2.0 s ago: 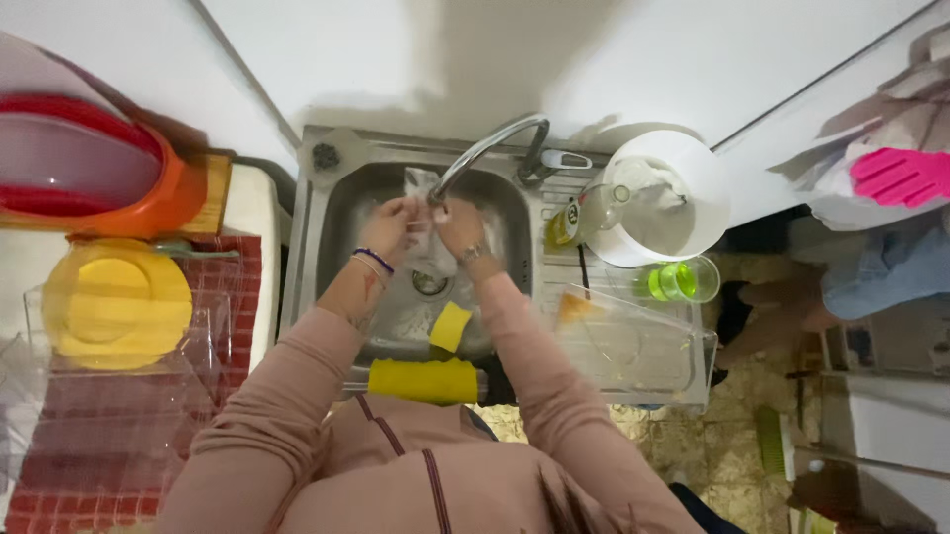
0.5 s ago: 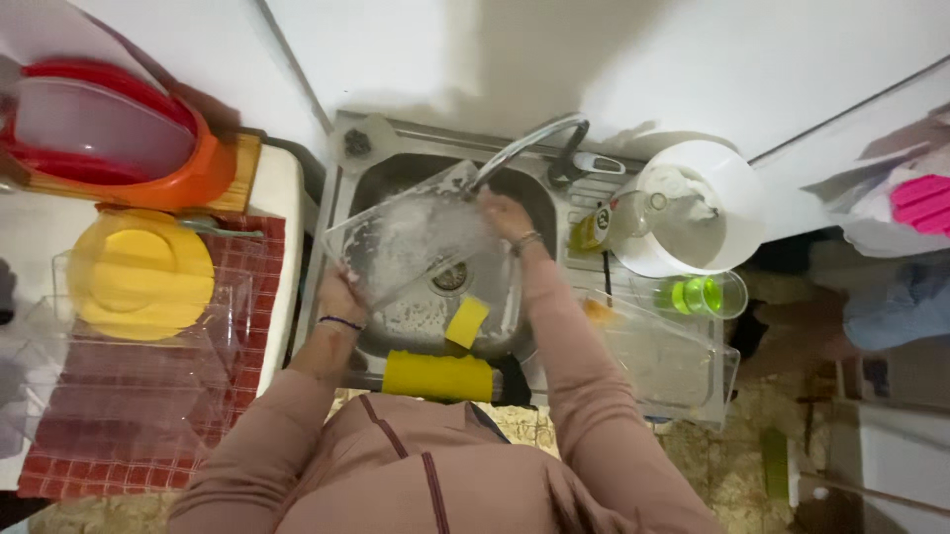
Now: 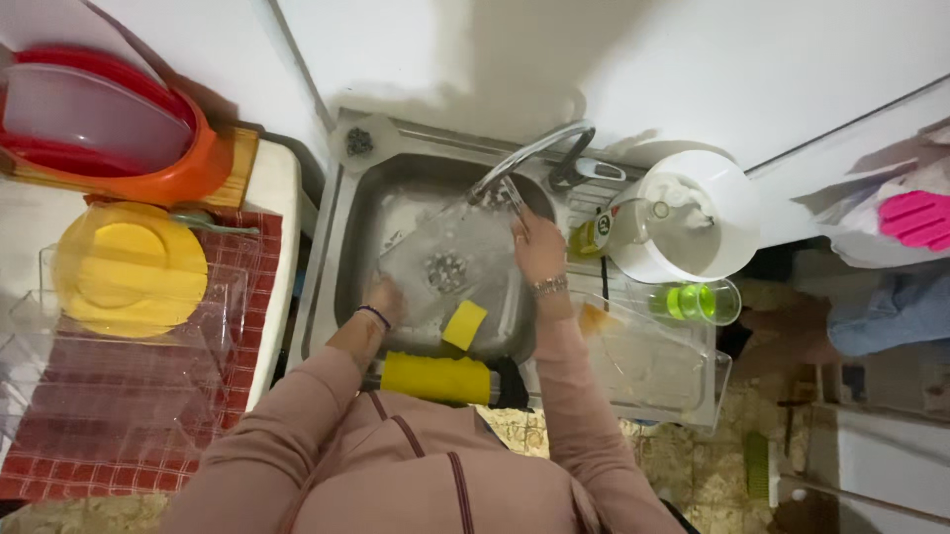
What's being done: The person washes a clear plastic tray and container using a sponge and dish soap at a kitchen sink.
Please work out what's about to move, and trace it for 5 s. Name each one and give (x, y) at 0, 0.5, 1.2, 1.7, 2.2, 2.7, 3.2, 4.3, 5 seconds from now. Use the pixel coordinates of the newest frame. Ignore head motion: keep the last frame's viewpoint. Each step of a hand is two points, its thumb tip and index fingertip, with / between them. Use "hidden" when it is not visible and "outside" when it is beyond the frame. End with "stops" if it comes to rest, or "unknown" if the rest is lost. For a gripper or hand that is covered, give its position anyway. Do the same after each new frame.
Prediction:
clear plastic tray: (450, 255) (451, 271) (434, 259) (439, 242) (496, 258) (499, 256) (487, 234) (446, 266) (406, 245)
left hand: (393, 313)/(390, 310) (361, 259)/(381, 269) (355, 249)/(351, 240) (349, 257)/(348, 239) (438, 269)/(434, 245) (454, 296)/(454, 306) (436, 300)/(440, 290) (397, 308)/(383, 303) (395, 296)/(366, 274)
right hand: (521, 233)/(525, 215) (527, 290)/(535, 269) (500, 286)/(501, 282) (516, 264)/(520, 254) (537, 319)/(553, 279) (523, 281)/(538, 253) (531, 220)/(540, 207) (547, 242)/(528, 245) (477, 247)/(476, 249)

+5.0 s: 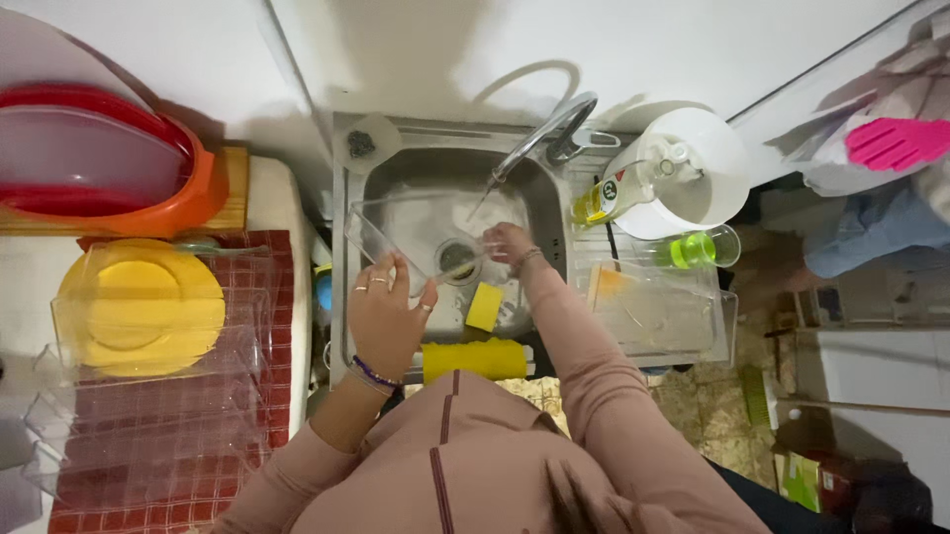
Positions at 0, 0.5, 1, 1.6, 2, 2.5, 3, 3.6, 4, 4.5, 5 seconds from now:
clear plastic tray: (425, 237) (417, 226) (450, 200) (456, 230) (448, 244) (438, 242) (473, 218) (499, 253) (483, 284) (267, 379) outside
left hand: (433, 286)/(402, 269) (381, 312)/(379, 286) (400, 279)/(398, 268) (370, 279)/(408, 285) (385, 299)/(395, 305) (411, 298)/(417, 298) (427, 263)/(421, 264) (451, 265)/(423, 279) (438, 287)/(396, 289) (249, 383)/(183, 372) outside
right hand: (487, 231)/(484, 233) (461, 185)/(464, 202) (527, 169)/(532, 154) (528, 157)/(521, 153) (487, 200)/(492, 176) (467, 193)/(478, 181) (511, 207)/(534, 182) (547, 264)/(571, 267) (565, 299)/(574, 288) (399, 386)/(411, 343) (236, 514)/(269, 466)

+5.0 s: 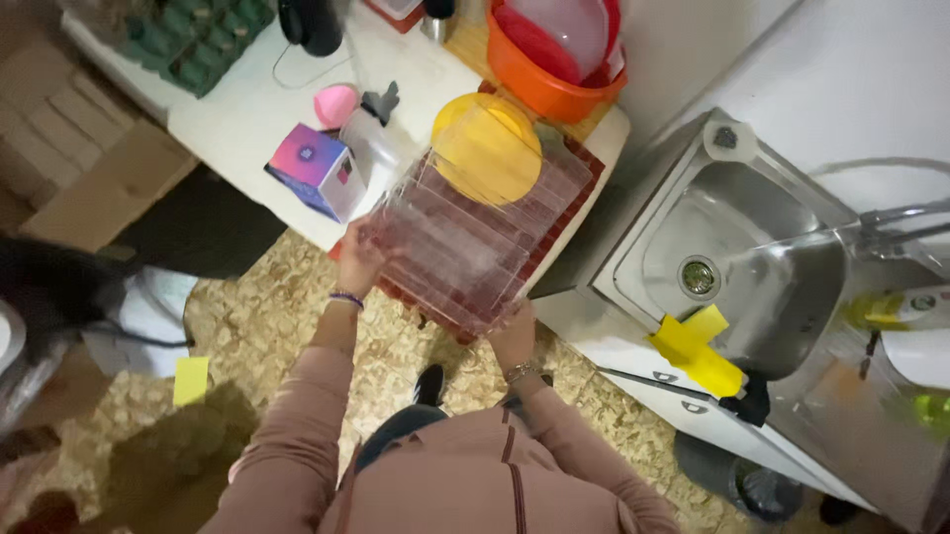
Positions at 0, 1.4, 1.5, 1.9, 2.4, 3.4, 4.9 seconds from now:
clear plastic tray: (441, 267) (451, 236) (451, 236) (445, 241) (451, 234) (466, 250) (466, 250)
clear plastic tray: (876, 427) (876, 427) (876, 427) (876, 427) (876, 427) (876, 427) (777, 321)
left hand: (411, 251)/(378, 208) (409, 235)/(397, 189) (411, 225)/(401, 185) (395, 154)/(390, 173) (395, 159)/(417, 173) (480, 249)/(479, 245) (653, 259)/(643, 271)
right hand: (480, 318)/(512, 307) (461, 297)/(518, 253) (462, 296)/(520, 253) (468, 296)/(526, 259) (472, 291)/(533, 254) (687, 392)/(707, 393) (871, 404)/(870, 397)

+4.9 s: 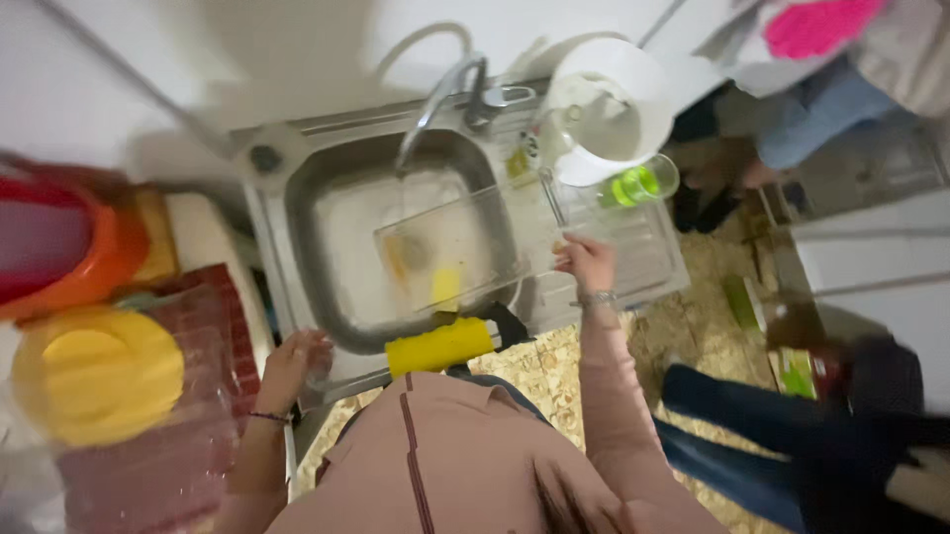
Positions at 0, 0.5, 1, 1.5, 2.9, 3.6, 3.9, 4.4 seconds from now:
clear plastic tray: (468, 245) (407, 241) (389, 255) (386, 261) (416, 230) (431, 220) (423, 221) (390, 252)
left hand: (308, 342)/(323, 342) (341, 359)/(314, 350) (355, 363)/(320, 343) (355, 362)/(321, 341) (355, 361)/(321, 338) (351, 363)/(321, 339) (354, 347)/(329, 343) (340, 333)/(320, 317)
right hand: (566, 254)/(564, 243) (454, 184)/(448, 175) (392, 190)/(391, 186) (399, 197)/(389, 199) (473, 182)/(477, 185) (490, 181)/(497, 196) (497, 201)/(499, 211) (457, 237)/(457, 240)

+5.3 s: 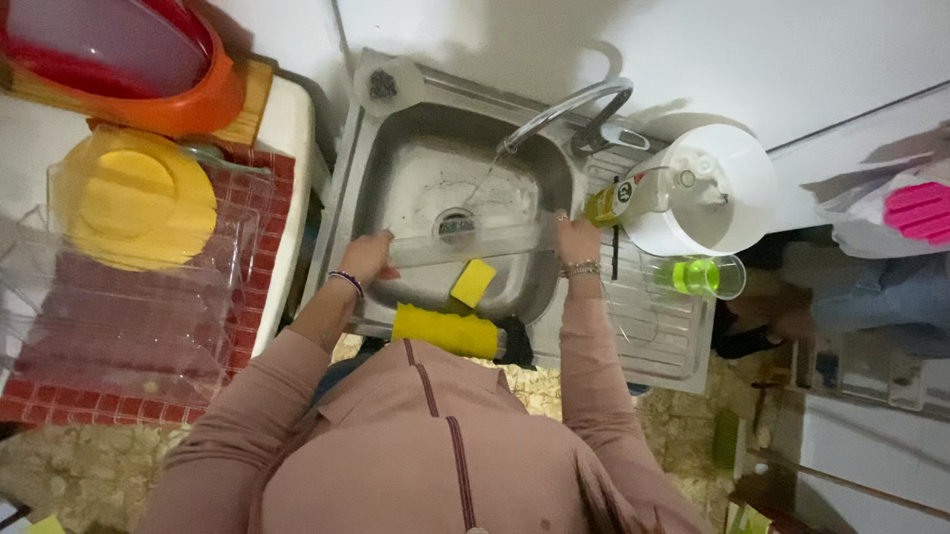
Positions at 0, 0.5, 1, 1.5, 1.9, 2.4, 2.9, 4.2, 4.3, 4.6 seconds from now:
clear plastic tray: (475, 242) (483, 213) (448, 215) (446, 227) (429, 232) (402, 225) (391, 225) (405, 237) stops
yellow and green sponge: (472, 282) (472, 282) (472, 282) (472, 282) (472, 282) (466, 284) (484, 196) (407, 248) (375, 249) (419, 211)
left hand: (400, 253)/(398, 266) (405, 240)/(401, 227) (376, 233)/(361, 216) (367, 207)/(365, 229) (347, 227)/(345, 225) (331, 231)/(318, 210) (314, 258)/(294, 191) (354, 241)/(337, 199) (356, 238)/(338, 196) (366, 252)/(352, 213)
right hand: (560, 221)/(561, 242) (563, 244)/(562, 229) (523, 236)/(521, 223) (521, 225)/(516, 233) (511, 243)/(505, 239) (475, 309)/(475, 267) (477, 206)/(495, 198) (407, 257)/(403, 233) (388, 272)/(381, 241) (420, 224)/(423, 198)

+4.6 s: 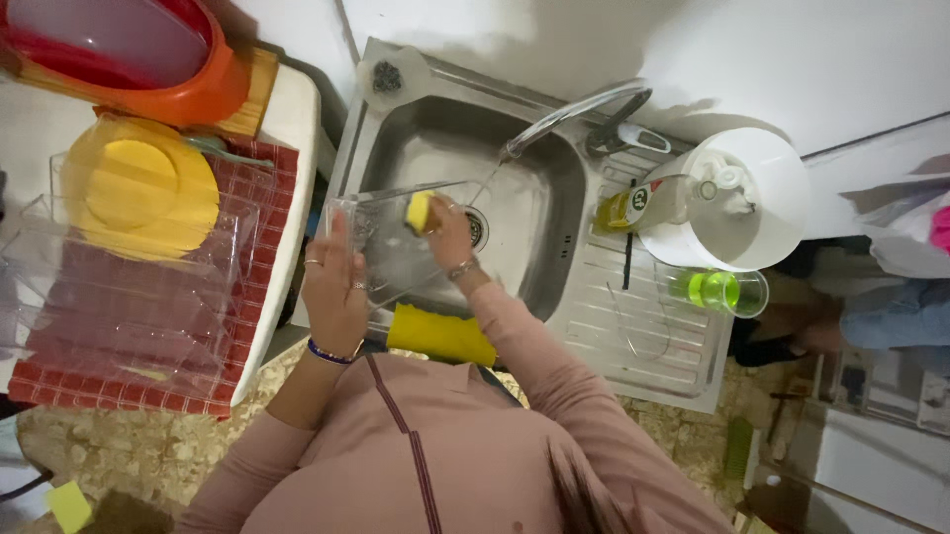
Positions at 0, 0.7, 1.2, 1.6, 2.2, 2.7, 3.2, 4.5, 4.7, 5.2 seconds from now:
clear plastic tray: (401, 240) (415, 244) (425, 260) (423, 242) (422, 251) (396, 252) (396, 246) (372, 251) (370, 250) (377, 241)
yellow and green sponge: (420, 212) (409, 206) (447, 217) (476, 215) (465, 265) (471, 240) (449, 239) stops
yellow dish soap bottle: (647, 203) (647, 203) (647, 203) (647, 203) (647, 203) (647, 203) (647, 203) (552, 238) (552, 242) (558, 252)
left hand: (354, 259)/(341, 218) (393, 263)/(389, 217) (396, 277)/(403, 237) (390, 288)/(384, 248) (367, 271)/(367, 236) (333, 281)/(313, 220) (316, 271)/(305, 245) (291, 270)/(273, 252) (291, 268)/(273, 251) (296, 267)/(281, 248)
right hand: (420, 226)/(424, 199) (404, 232)/(413, 189) (431, 224)/(430, 206) (453, 238)/(461, 223) (455, 279)/(466, 262) (468, 257)/(475, 233) (492, 246)/(502, 238) (565, 242)/(547, 231) (576, 250)/(551, 236) (568, 254)/(563, 244)

